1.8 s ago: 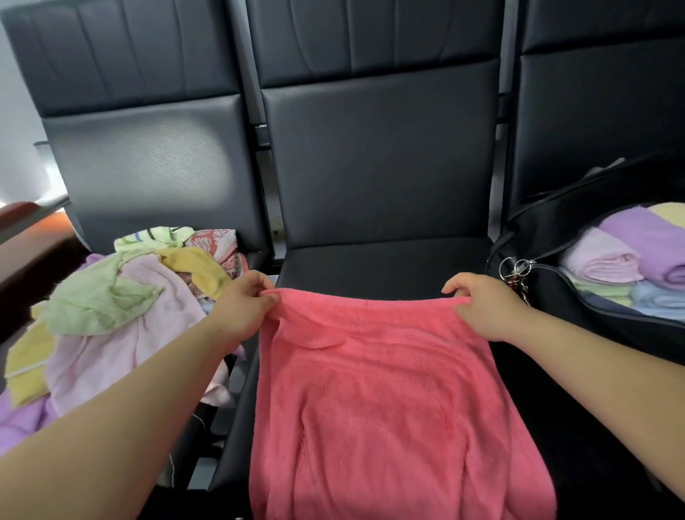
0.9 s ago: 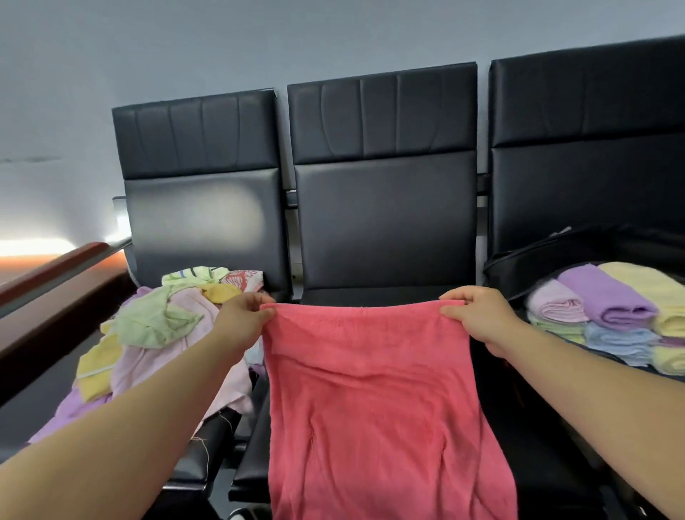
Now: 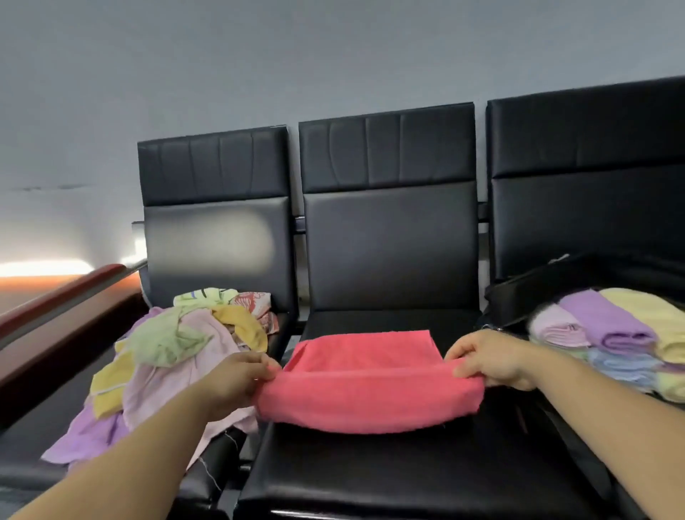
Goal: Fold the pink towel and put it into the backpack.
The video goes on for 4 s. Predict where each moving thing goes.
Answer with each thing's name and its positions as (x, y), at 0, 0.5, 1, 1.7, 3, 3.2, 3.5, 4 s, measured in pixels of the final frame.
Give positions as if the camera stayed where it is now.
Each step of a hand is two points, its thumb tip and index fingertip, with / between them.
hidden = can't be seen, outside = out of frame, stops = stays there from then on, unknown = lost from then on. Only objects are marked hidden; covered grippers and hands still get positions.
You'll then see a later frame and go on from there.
pink towel: (367, 386) (370, 411) (365, 418) (374, 413) (375, 391) (376, 387) (387, 386) (394, 387)
left hand: (271, 378)/(276, 374) (286, 398)/(288, 396) (304, 366)/(308, 369) (297, 351)/(301, 347) (296, 345)/(303, 340) (305, 343)/(308, 329) (370, 400)/(373, 385) (366, 386)/(364, 371)
right hand: (459, 380)/(447, 372) (444, 394)/(436, 385) (390, 376)/(398, 354) (397, 375)/(411, 352) (441, 346)/(433, 338) (431, 348)/(432, 333) (435, 378)/(422, 372) (427, 437)/(415, 420)

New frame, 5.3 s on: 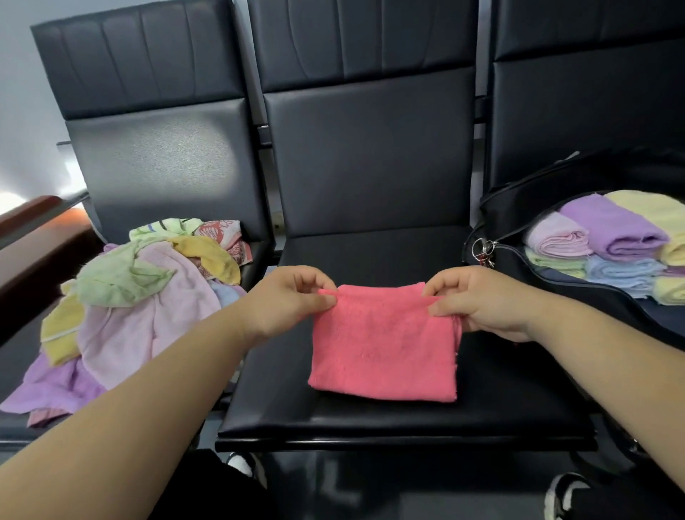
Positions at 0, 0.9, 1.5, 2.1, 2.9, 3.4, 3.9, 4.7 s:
pink towel: (385, 342) (379, 317) (390, 334) (389, 323) (405, 346) (589, 257) outside outside
left hand: (332, 303)/(336, 301) (358, 367)/(362, 329) (350, 334)/(354, 314) (350, 321)/(349, 307) (356, 342)/(371, 323) (488, 256)/(514, 227) (605, 182)/(620, 169) (638, 154)/(683, 144)
right hand: (430, 317)/(423, 304) (399, 370)/(387, 330) (420, 347)/(409, 312) (423, 320)/(399, 311) (401, 360)/(379, 339) (549, 274)/(537, 250) outside outside

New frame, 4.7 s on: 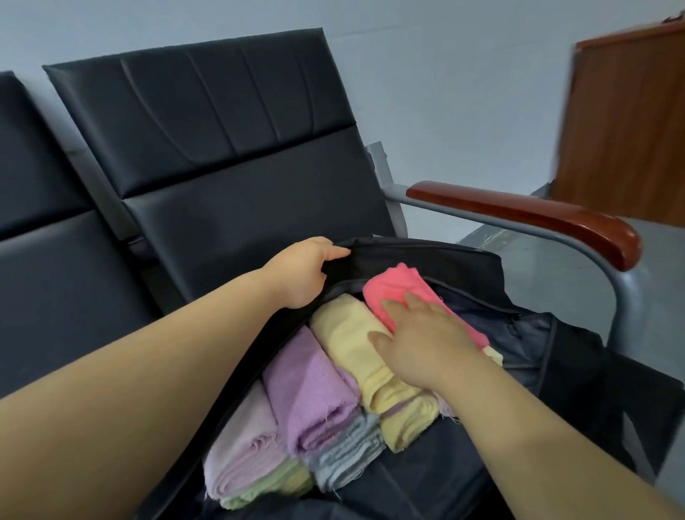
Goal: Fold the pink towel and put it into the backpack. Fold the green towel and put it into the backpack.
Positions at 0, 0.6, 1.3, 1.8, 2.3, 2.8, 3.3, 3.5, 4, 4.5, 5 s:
pink towel: (420, 300) (423, 316) outside stops
left hand: (312, 269)/(345, 245) (316, 294)/(344, 266) outside unknown
right hand: (371, 333)/(384, 303) (354, 344)/(369, 311) outside unknown

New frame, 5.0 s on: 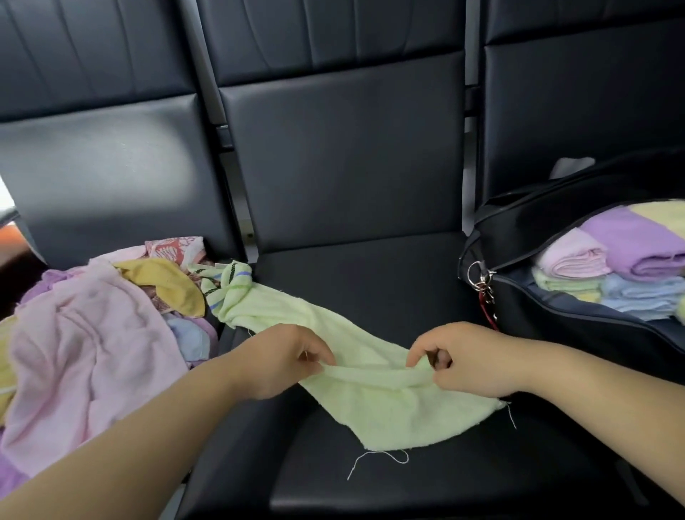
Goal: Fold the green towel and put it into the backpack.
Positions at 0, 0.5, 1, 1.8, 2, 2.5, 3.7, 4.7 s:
light green striped towel: (353, 365) (353, 365) (348, 356) (340, 352) (323, 334) (325, 347) (338, 351) (349, 340)
left hand: (318, 364)/(334, 367) (353, 369)/(357, 353) (334, 374)/(355, 370) (316, 362)/(347, 344) (375, 377)/(391, 352) (365, 369)/(363, 366) (307, 302)/(301, 291) (329, 334)/(341, 333)
right hand: (439, 372)/(407, 369) (403, 336)/(397, 335) (426, 357)/(416, 339) (413, 390)/(399, 372) (411, 390)/(402, 378) (421, 357)/(420, 359) (399, 296)/(383, 299) (388, 304)/(377, 302)

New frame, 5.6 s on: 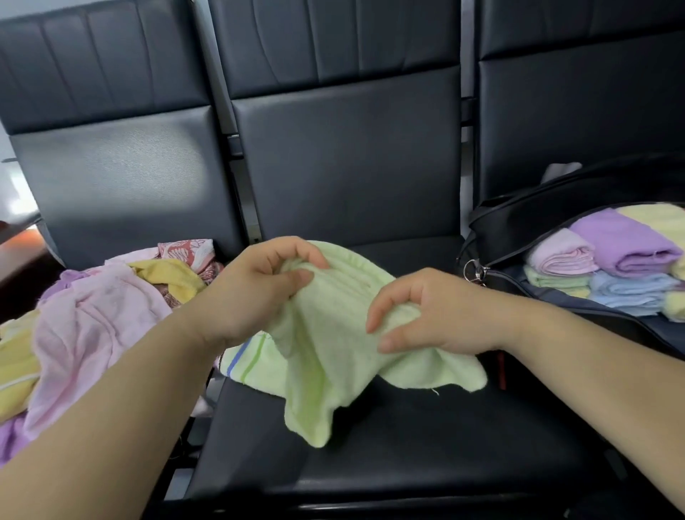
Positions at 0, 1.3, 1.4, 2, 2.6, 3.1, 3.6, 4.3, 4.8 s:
light green striped towel: (340, 332) (330, 298) (325, 273) (354, 295) (337, 278) (310, 66) (341, 272) (361, 355) (354, 428)
left hand: (313, 273)/(325, 272) (310, 256)/(312, 247) (290, 201)/(289, 189) (163, 115)/(205, 106) (239, 200)/(255, 179) outside (274, 299)/(295, 285) (301, 353)/(317, 344) (274, 421)/(292, 409)
right hand: (375, 345)/(368, 332) (392, 213)/(387, 220) (390, 170)/(386, 167) (494, 63)/(455, 58) (399, 152)/(376, 154) outside (424, 279)/(395, 277) (418, 338)/(400, 339) (417, 421)/(403, 409)

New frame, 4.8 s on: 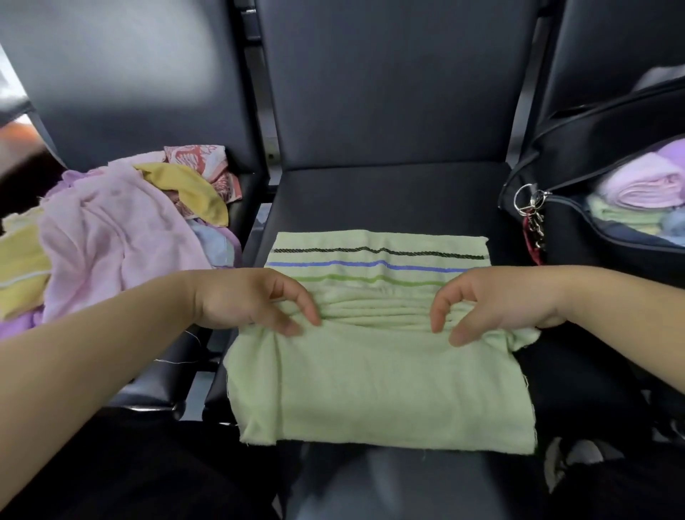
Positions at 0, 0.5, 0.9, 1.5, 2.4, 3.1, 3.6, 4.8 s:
light green striped towel: (380, 348) (384, 339) (383, 336) (379, 333) (378, 328) (371, 317) (366, 35) (359, 293)
left hand: (296, 336)/(315, 326) (294, 252)/(299, 248) (295, 228)/(300, 224) (274, 230)/(286, 230) (285, 233)/(286, 237) (238, 198)/(245, 193) outside (259, 252)/(262, 251)
right hand: (448, 348)/(435, 335) (447, 275)/(439, 265) (439, 250)/(444, 241) (468, 227)/(451, 229) (475, 236)/(458, 231) (475, 202)/(464, 199) outside (438, 232)/(429, 230)

